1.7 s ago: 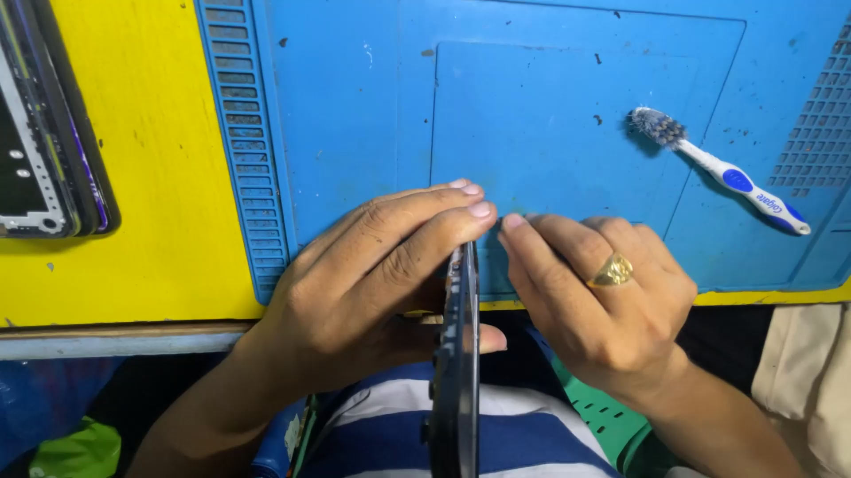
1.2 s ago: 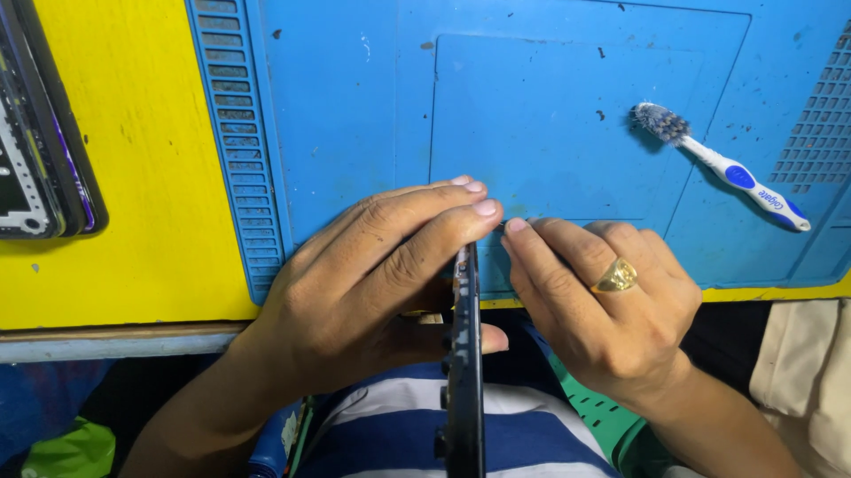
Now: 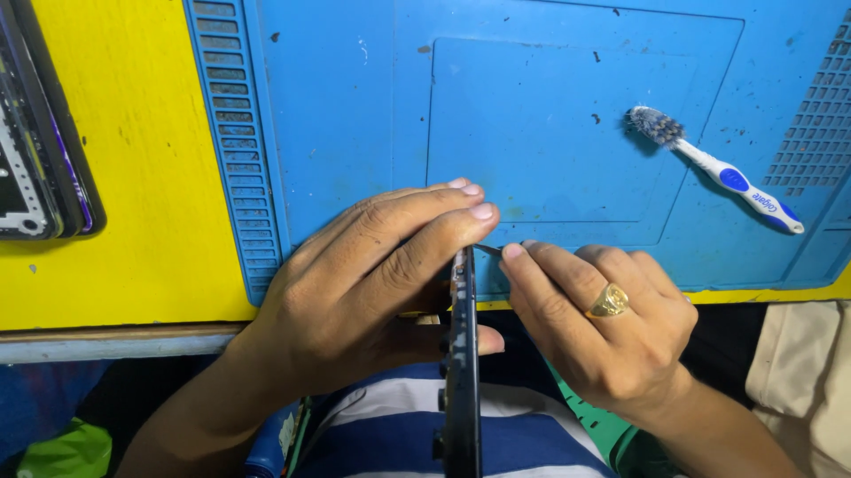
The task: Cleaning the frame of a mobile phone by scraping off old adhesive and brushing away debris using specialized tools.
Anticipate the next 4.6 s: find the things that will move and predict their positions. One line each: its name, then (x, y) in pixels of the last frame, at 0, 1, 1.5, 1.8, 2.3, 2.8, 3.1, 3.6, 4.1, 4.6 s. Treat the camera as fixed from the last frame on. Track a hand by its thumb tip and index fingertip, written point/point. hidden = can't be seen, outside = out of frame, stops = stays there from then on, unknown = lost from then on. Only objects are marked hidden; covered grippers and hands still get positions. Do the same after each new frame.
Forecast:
black and silver phone frame: (463, 352) (460, 358) (456, 358) (457, 358) (458, 355) (456, 358) (456, 359) (460, 365) (388, 373) (372, 256)
silver craft knife: (492, 251) (492, 277) (493, 241) (496, 209) (497, 213) (493, 254) (495, 266) (497, 284) (760, 92) outside
white and blue toothbrush: (718, 170) (718, 170) (718, 170) (718, 170) (718, 170) (718, 170) (718, 170) (718, 170) (718, 170) (748, 211)
left hand: (507, 344)/(486, 217) (510, 343)/(487, 222) (513, 345)/(482, 225) (511, 346)/(480, 216) (516, 344)/(482, 218) (517, 345)/(480, 220) (516, 343)/(485, 222) (511, 356)/(493, 254) (512, 382)/(453, 246) (545, 453)/(461, 22)
right hand: (515, 267)/(512, 250) (513, 302)/(512, 276) (514, 257)/(510, 243) (512, 218)/(509, 208) (516, 217)/(512, 210) (511, 265)/(515, 253) (515, 281)/(516, 266) (517, 297)/(517, 282) (801, 110)/(809, 97) (760, 220)/(752, 188)

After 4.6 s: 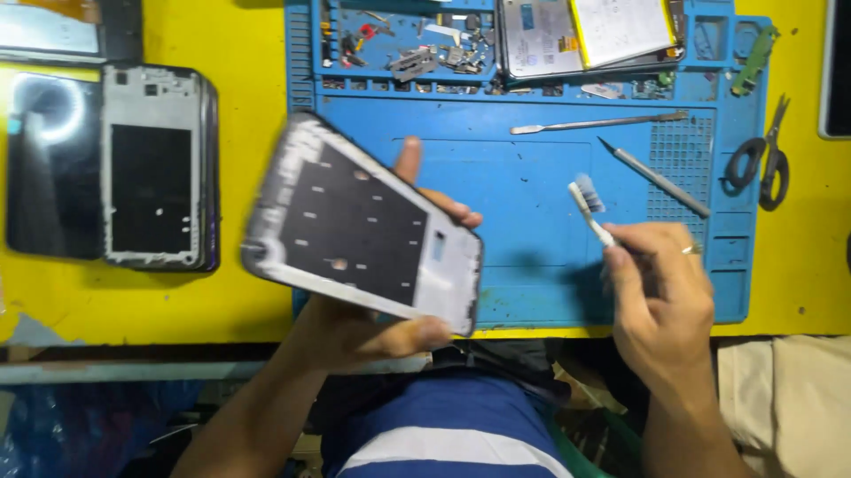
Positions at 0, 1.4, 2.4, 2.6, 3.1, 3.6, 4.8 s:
black and silver phone frame: (366, 232) (371, 207) (372, 199) (375, 210) (385, 235) (394, 246) (347, 240)
white and blue toothbrush: (612, 246) (549, 282) (546, 284) (569, 274) (561, 321) (515, 340) (489, 361)
left hand: (449, 328)/(403, 148) (265, 270)/(444, 120) (264, 209)/(426, 132) (272, 214)/(431, 146) (284, 241)/(444, 174) (317, 269)/(452, 188) (255, 293)/(392, 171)
right hand: (617, 249)/(606, 230) (545, 288)/(537, 260) (550, 288)/(534, 273) (567, 278)/(559, 262) (508, 325)/(516, 303) (500, 310)/(507, 306) (474, 369)/(475, 356)

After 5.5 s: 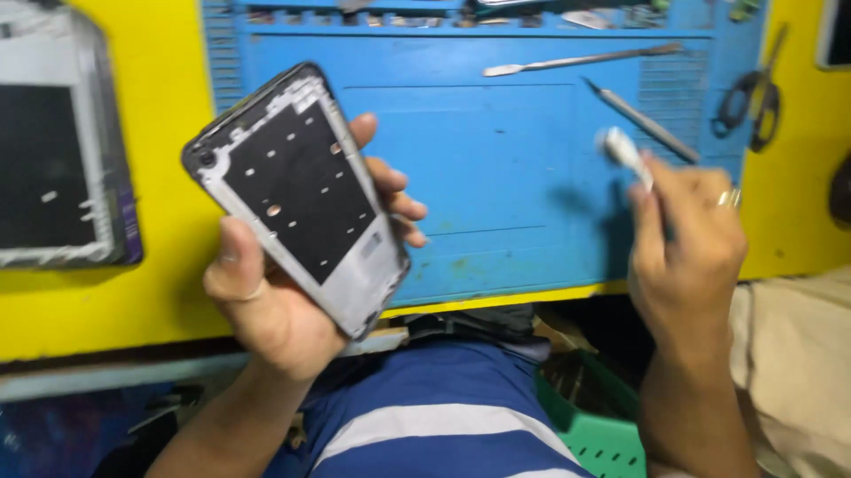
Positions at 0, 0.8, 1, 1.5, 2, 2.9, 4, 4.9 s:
black and silver phone frame: (306, 202) (368, 183) (374, 184) (380, 184) (375, 182) (368, 184) stops
silver craft knife: (642, 121) (461, 240) (451, 240) (498, 224) (497, 239) (509, 243) (465, 249) (464, 245)
left hand: (228, 232)/(365, 128) (393, 237)/(372, 128) (402, 237)/(373, 125) (402, 233)/(372, 126) (400, 237)/(373, 127) (397, 262)/(366, 129) (395, 276)/(367, 130) (395, 232)/(368, 129)
right hand: (646, 183)/(645, 153) (500, 246)/(479, 232) (463, 256)/(446, 248) (444, 235)/(435, 226) (449, 252)/(439, 241) (454, 269)/(443, 253) (454, 258)/(443, 257) (453, 252)/(440, 248)

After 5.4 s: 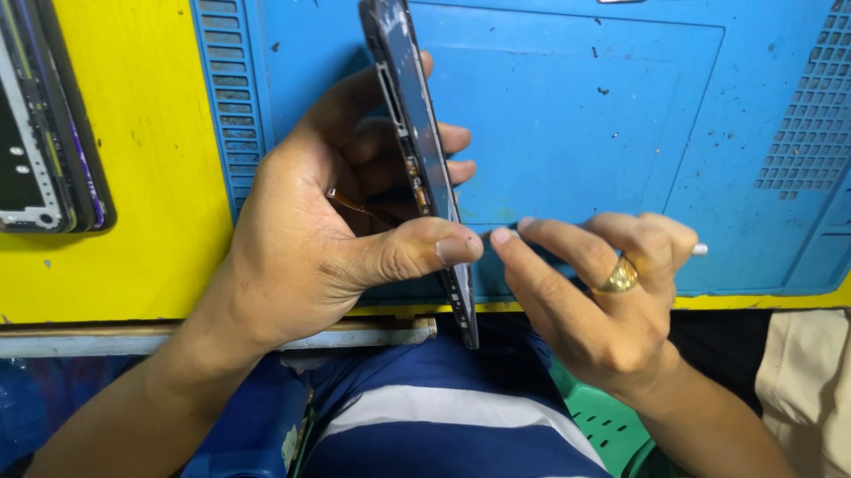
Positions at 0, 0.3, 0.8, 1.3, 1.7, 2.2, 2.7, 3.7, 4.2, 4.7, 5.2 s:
black and silver phone frame: (425, 166) (430, 165) (454, 211) (455, 195) (455, 197) (454, 199) stops
silver craft knife: (614, 248) (618, 241) (617, 271) (612, 269) (613, 256) (614, 250) (577, 200) (483, 167) (478, 148) (477, 167) (484, 219)
left hand: (461, 252)/(426, 77) (466, 251)/(430, 73) (489, 271)/(436, 36) (490, 252)/(434, 26) (486, 256)/(438, 31) (484, 255)/(437, 34) (479, 263)/(439, 35) (472, 264)/(436, 43) stops
right hand: (516, 242)/(497, 235) (517, 234)/(499, 231) (519, 265)/(511, 262) (520, 269)/(506, 259) (517, 253)/(503, 246) (518, 247)/(504, 242) (525, 194)/(524, 179) (503, 168)/(504, 158) (500, 147)/(495, 142) (493, 184)/(495, 165) (502, 235)/(499, 220)

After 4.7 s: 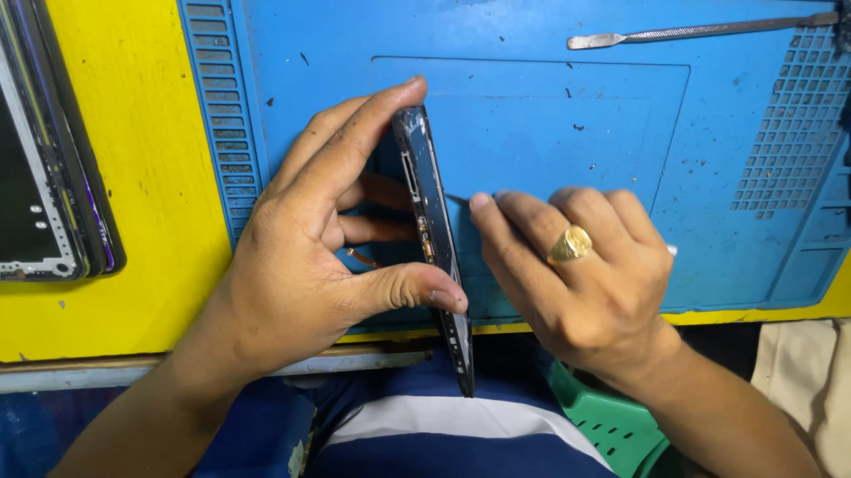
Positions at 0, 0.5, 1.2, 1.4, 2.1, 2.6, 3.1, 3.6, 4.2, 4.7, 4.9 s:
silver craft knife: (461, 200) (471, 248) (482, 293) (483, 289) (528, 319) (553, 300) (554, 300) (557, 275) (592, 266) (591, 255) (591, 233)
right hand: (477, 217)/(478, 198) (488, 263)/(485, 249) (494, 306)/(494, 293) (498, 301)/(495, 288) (536, 330)/(508, 313) (512, 300)/(505, 289) (513, 299)/(505, 293) (504, 276)/(498, 270) (492, 257)/(495, 251) (493, 249)/(494, 240) (485, 225)/(489, 219)

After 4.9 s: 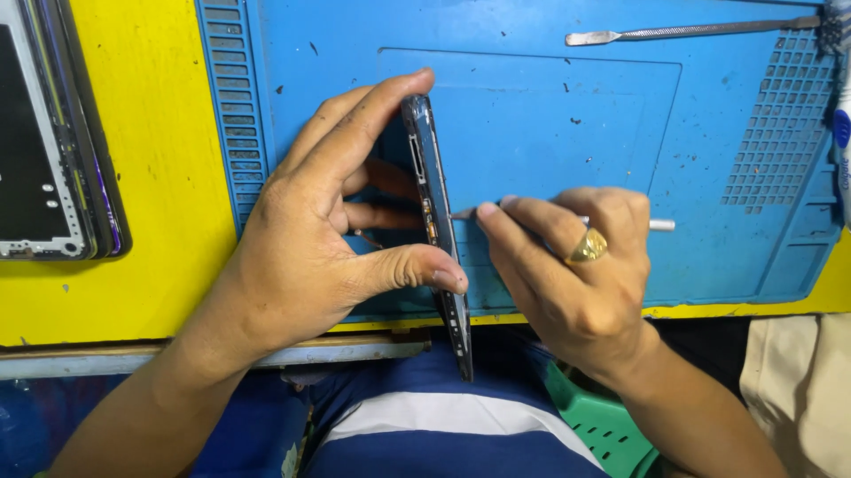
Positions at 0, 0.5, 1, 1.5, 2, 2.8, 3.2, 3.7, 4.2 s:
silver craft knife: (582, 220) (579, 236) (580, 200) (581, 203) (541, 157) (532, 195) (529, 196) (470, 233) (474, 259)
right hand: (481, 214)/(484, 207) (488, 231)/(486, 225) (482, 194)/(482, 189) (484, 202)/(484, 194) (477, 147)/(477, 143) (476, 190)/(485, 175) (480, 187)/(484, 176) (484, 241)/(485, 232) (493, 267)/(490, 258)

